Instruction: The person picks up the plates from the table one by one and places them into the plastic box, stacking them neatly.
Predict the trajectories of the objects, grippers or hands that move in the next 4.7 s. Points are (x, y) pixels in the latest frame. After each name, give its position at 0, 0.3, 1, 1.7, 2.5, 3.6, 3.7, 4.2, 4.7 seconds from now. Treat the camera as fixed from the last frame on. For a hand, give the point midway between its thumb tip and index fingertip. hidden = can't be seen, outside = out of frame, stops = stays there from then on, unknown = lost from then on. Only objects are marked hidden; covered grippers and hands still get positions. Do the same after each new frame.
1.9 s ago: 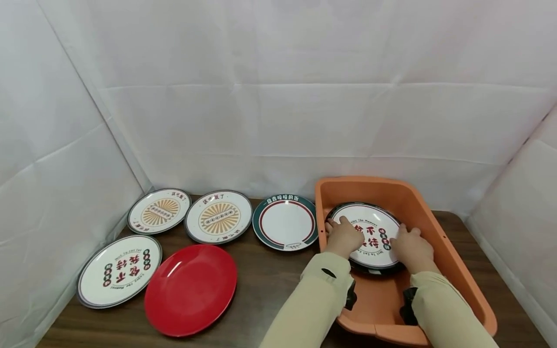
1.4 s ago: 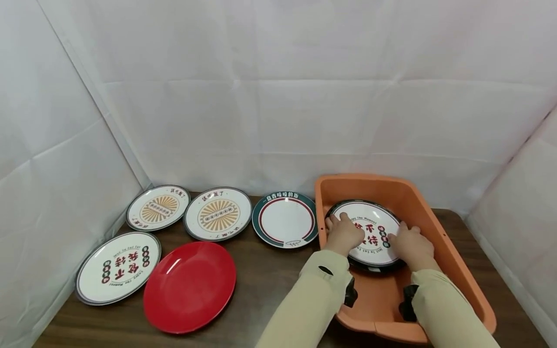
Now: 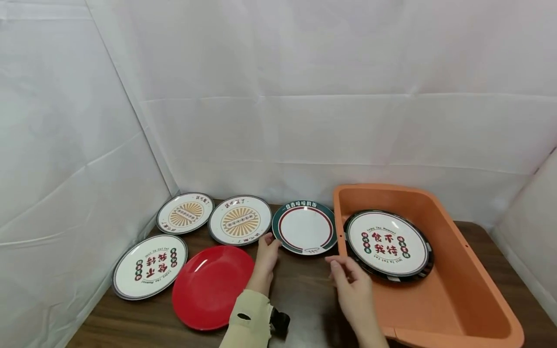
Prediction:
white plate with teal rim and red ring: (304, 227) (304, 228) (304, 229) (304, 229) (295, 230) (303, 254) (303, 254) (303, 259) (304, 262)
left hand: (279, 235) (280, 232) (280, 233) (281, 229) (266, 232) (265, 239) (266, 240) stops
right hand: (334, 253) (329, 255) (327, 258) (326, 260) (330, 259) (349, 244) stops

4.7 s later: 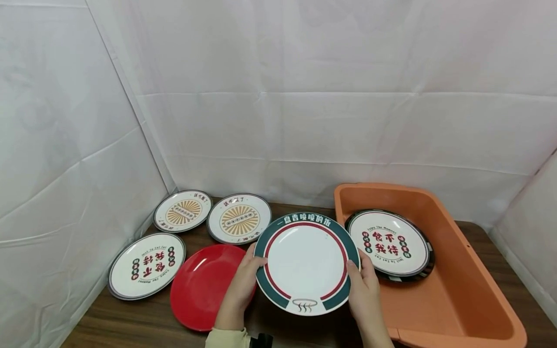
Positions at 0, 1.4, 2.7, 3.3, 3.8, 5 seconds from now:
white plate with teal rim and red ring: (307, 263) (338, 266) (402, 209) (410, 204) (403, 213) (393, 233)
left hand: (268, 244) (296, 238) (353, 188) (364, 188) (362, 202) (363, 226)
right hand: (353, 248) (387, 251) (444, 195) (452, 193) (443, 207) (429, 234)

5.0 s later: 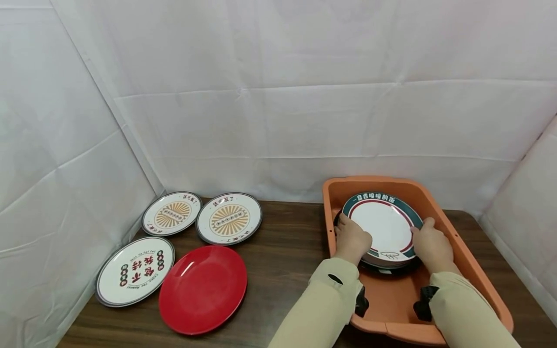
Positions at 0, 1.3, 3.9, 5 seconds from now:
white plate with teal rim and red ring: (382, 226) (378, 233) (314, 230) (314, 230)
orange plastic box: (406, 268) (406, 268) (373, 256) (328, 254)
left hand: (352, 221) (357, 228) (331, 310) (289, 294)
right hand: (417, 225) (414, 234) (439, 271) (392, 266)

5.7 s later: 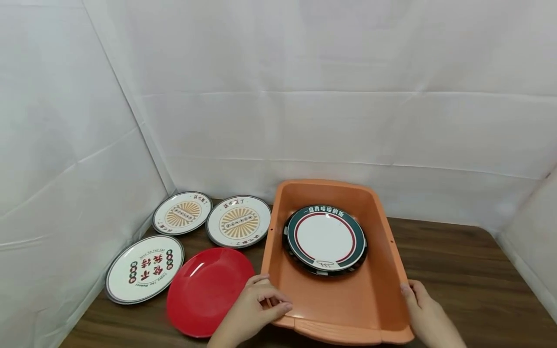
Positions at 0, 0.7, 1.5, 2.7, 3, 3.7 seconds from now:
red plate: (210, 292) (210, 292) (212, 292) (216, 288) (212, 282) (218, 258)
left hand: (293, 299) (271, 272) (183, 282) (191, 271) (184, 268) (185, 246)
right hand: (397, 276) (373, 258) (373, 258) (382, 256) (386, 255) (397, 252)

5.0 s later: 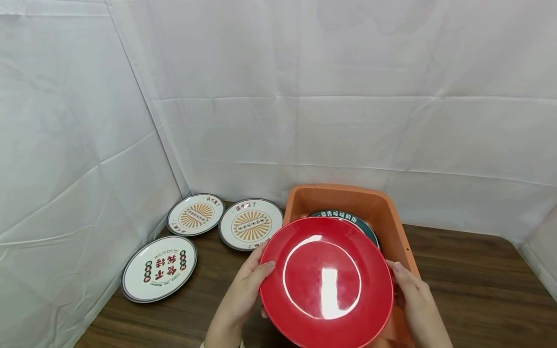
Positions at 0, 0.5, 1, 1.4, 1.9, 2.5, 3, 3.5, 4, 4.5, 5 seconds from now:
red plate: (326, 283) (333, 281) (334, 281) (339, 270) (357, 205) (347, 206) (344, 214) (341, 222) (340, 230) (340, 235) (338, 239)
left hand: (279, 246) (287, 245) (289, 246) (293, 236) (308, 183) (312, 194) (309, 202) (307, 212) (306, 218) (305, 221) (308, 225)
right hand: (385, 258) (378, 255) (379, 252) (391, 243) (411, 187) (385, 196) (382, 207) (379, 214) (376, 222) (376, 229) (373, 235)

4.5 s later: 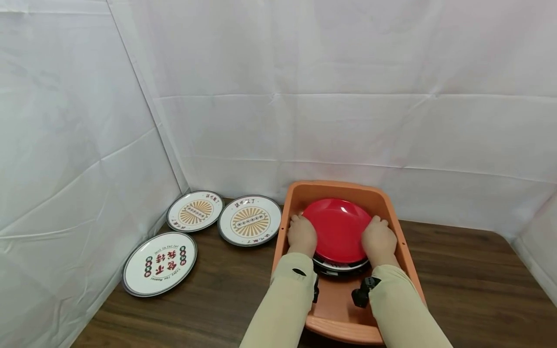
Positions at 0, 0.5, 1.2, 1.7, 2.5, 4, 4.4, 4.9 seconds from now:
left hand: (303, 218) (306, 221) (306, 223) (306, 223) (307, 224) (304, 175) (223, 225) (237, 236)
right hand: (373, 225) (370, 231) (368, 232) (368, 232) (368, 232) (374, 193) (433, 250) (425, 266)

